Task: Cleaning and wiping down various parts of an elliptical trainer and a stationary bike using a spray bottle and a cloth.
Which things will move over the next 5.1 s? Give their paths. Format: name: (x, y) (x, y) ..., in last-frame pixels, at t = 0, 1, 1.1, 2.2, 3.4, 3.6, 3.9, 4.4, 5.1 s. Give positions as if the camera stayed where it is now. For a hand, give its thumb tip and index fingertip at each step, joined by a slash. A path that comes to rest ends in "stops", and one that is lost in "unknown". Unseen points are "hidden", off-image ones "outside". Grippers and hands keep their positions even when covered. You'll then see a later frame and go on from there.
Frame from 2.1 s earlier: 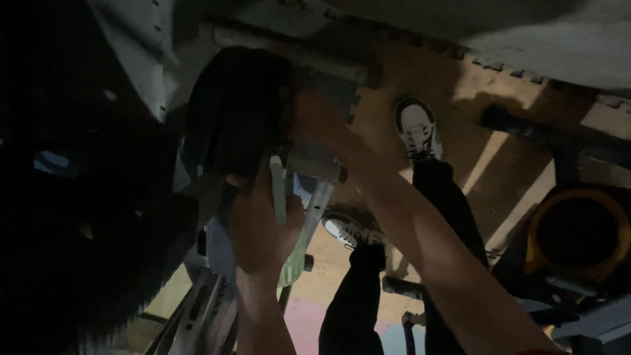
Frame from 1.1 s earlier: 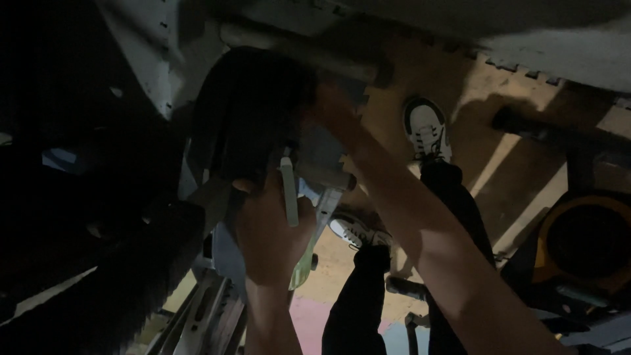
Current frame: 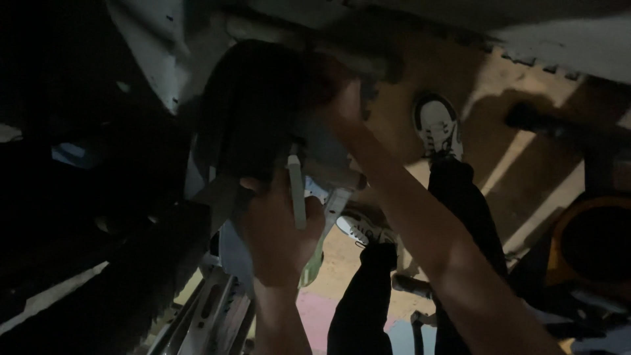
green spray bottle: (305, 235) (300, 229) (301, 231) (288, 237) (320, 259) (309, 276) (284, 280) (285, 280) (267, 264)
brown cloth: (311, 79) (305, 112) (303, 125) (301, 119) (388, 168) (333, 209) (297, 184) hidden hidden
left hand: (303, 197)/(289, 168) (300, 188)/(284, 162) (300, 193)/(291, 173) (287, 210)/(283, 189) (317, 242)/(313, 227) (301, 251)/(293, 231) (289, 241)/(270, 227) (290, 230)/(283, 213) (259, 206)/(258, 192)
right hand: (317, 79)/(316, 77) (301, 127)/(298, 122) (302, 128)/(298, 122) (316, 106)/(318, 97) (389, 174)/(394, 163) (333, 198)/(346, 192) (289, 189)/(285, 174) (294, 163)/(300, 143) (294, 134)/(287, 127)

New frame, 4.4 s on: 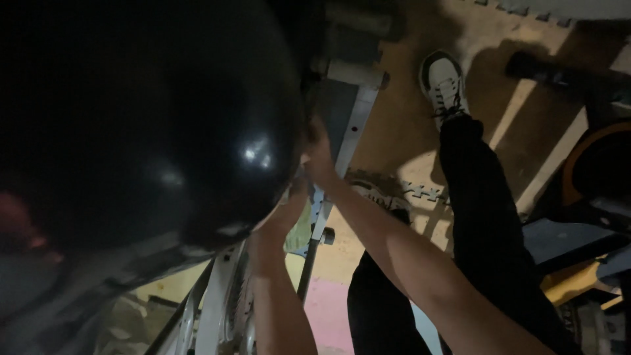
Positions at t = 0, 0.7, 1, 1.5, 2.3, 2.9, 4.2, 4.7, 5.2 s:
green spray bottle: (298, 225) (278, 224) (281, 238) (292, 245) (308, 314) outside outside outside outside
brown cloth: hidden hidden hidden hidden (320, 184) (321, 301) outside outside outside
left hand: (301, 173)/(293, 160) (268, 166)/(266, 154) (214, 184)/(214, 173) (298, 172)/(300, 161) (287, 274)/(261, 230) outside outside outside outside
right hand: (298, 135)/(303, 116) (297, 107)/(290, 103) (296, 123)/(297, 116) (289, 156)/(284, 151) (334, 154)/(322, 143) (334, 289)/(321, 254) outside outside outside

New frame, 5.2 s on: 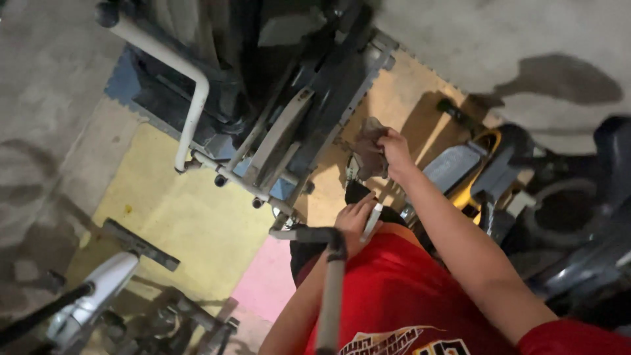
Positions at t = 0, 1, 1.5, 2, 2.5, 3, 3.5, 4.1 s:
green spray bottle: (371, 223) (313, 274) (203, 237) (180, 186) (190, 169) (181, 167) (200, 179) (212, 192)
brown cloth: (370, 150) (360, 219) (286, 257) (265, 241) (266, 242) (261, 226) (268, 251) (286, 263)
gray exercise machine with black saddle: (308, 97) (308, 97) (308, 97) (308, 97) (299, 97) (296, 92) (302, 102) (303, 120)
left hand: (380, 224)/(376, 203) (326, 274)/(327, 254) (217, 228)/(218, 217) (194, 166)/(189, 133) (206, 150)/(208, 138) (197, 149)/(207, 142) (213, 156)/(222, 146) (220, 170)/(219, 151)
right hand: (381, 138)/(377, 136) (359, 224)/(359, 211) (310, 246)/(310, 219) (297, 220)/(292, 217) (288, 208)/(285, 221) (284, 203)/(281, 209) (287, 224)/(286, 227) (301, 233)/(301, 233)

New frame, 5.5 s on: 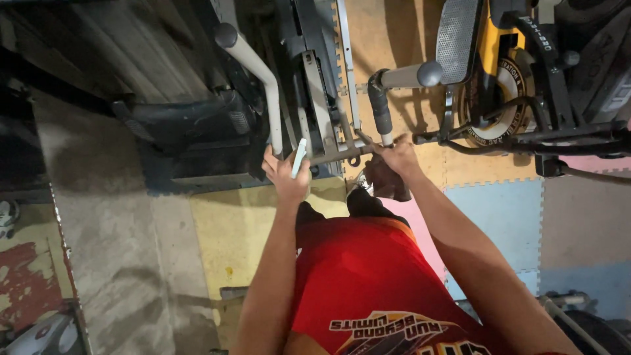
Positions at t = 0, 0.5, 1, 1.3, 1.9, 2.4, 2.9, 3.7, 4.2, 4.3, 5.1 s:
green spray bottle: (298, 164) (310, 165) (318, 181) (310, 183) (313, 177) (324, 177) (326, 181) (321, 180) (329, 160) (327, 157) (335, 100)
brown cloth: (386, 178) (368, 193) (355, 176) (365, 180) (366, 169) (375, 164) (377, 173) (366, 172) (367, 145) (359, 134) (413, 15)
gray exercise machine with black saddle: (311, 59) (307, 58) (304, 52) (305, 53) (307, 49) (315, 46) (317, 60) (310, 56) stops
left hand: (309, 165)/(303, 154) (317, 163)/(313, 150) (318, 155)/(305, 151) (320, 162)/(312, 155) (322, 158)/(315, 154) (335, 153)/(315, 149) (332, 162)/(319, 160) (328, 162)/(313, 157) (331, 139)/(322, 136) (328, 135)/(322, 130) (343, 74)/(337, 50)
right hand: (372, 148)/(398, 138) (356, 168)/(362, 167) (337, 152)/(354, 136) (350, 171)/(356, 158) (346, 162)/(356, 148) (359, 158)/(368, 149) (357, 168)/(359, 150) (350, 167)/(362, 149) (346, 139)/(354, 120) (346, 131)/(351, 110) (434, 8)/outside

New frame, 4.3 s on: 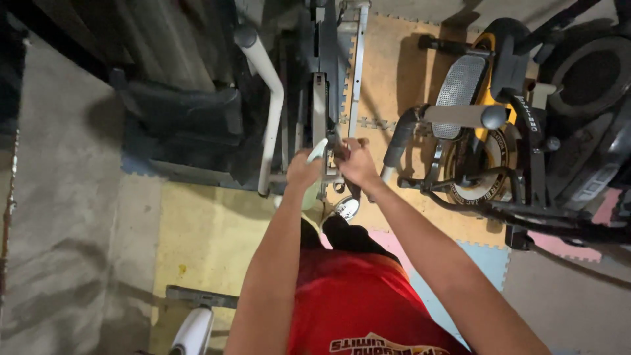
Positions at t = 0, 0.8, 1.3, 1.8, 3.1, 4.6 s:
green spray bottle: (312, 179) (329, 127) (358, 99) (357, 78) outside outside
brown cloth: (347, 166) (414, 67) (416, 31) (394, 30) outside outside
gray exercise machine with black saddle: (319, 81) (319, 81) (319, 81) (319, 81) (319, 81) (326, 52)
left hand: (318, 158)/(313, 152) (342, 105)/(342, 81) (370, 63)/(358, 52) (358, 35)/(346, 25) outside outside
right hand: (335, 159)/(345, 140) (434, 66)/(426, 16) (430, 19)/outside (400, 13)/outside outside outside

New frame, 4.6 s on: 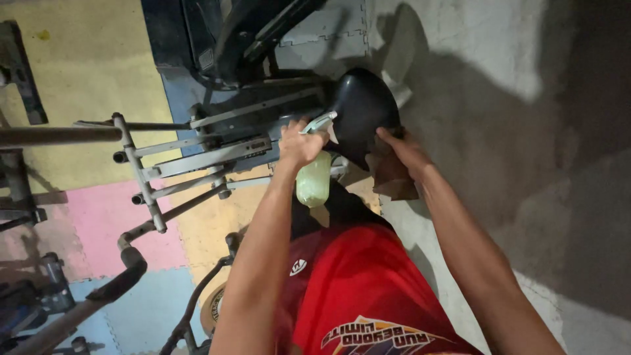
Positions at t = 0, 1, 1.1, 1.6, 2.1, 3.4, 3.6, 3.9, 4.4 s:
green spray bottle: (314, 170) (307, 219) (309, 226) (317, 238) (283, 232) (175, 239) (171, 228) (140, 227) (114, 209)
brown cloth: (391, 172) (383, 240) (384, 246) (393, 255) (377, 208) (246, 228) (240, 217) (234, 202) (214, 199)
gray exercise machine with black saddle: (264, 146) (266, 172) (266, 175) (270, 180) (260, 179) (251, 179) stops
left hand: (324, 135)/(312, 119) (328, 197)/(320, 168) (331, 202)/(323, 176) (338, 215)/(328, 185) (287, 223)/(284, 190) (186, 244)/(197, 214) (180, 236)/(189, 205) (159, 226)/(175, 200) (120, 223)/(138, 196)
right hand: (380, 131)/(392, 130) (381, 198)/(393, 196) (383, 206)/(396, 203) (387, 216)/(388, 224) (360, 180)/(382, 161) (235, 207)/(253, 180) (227, 213)/(247, 176) (228, 205)/(241, 177) (208, 202)/(222, 184)

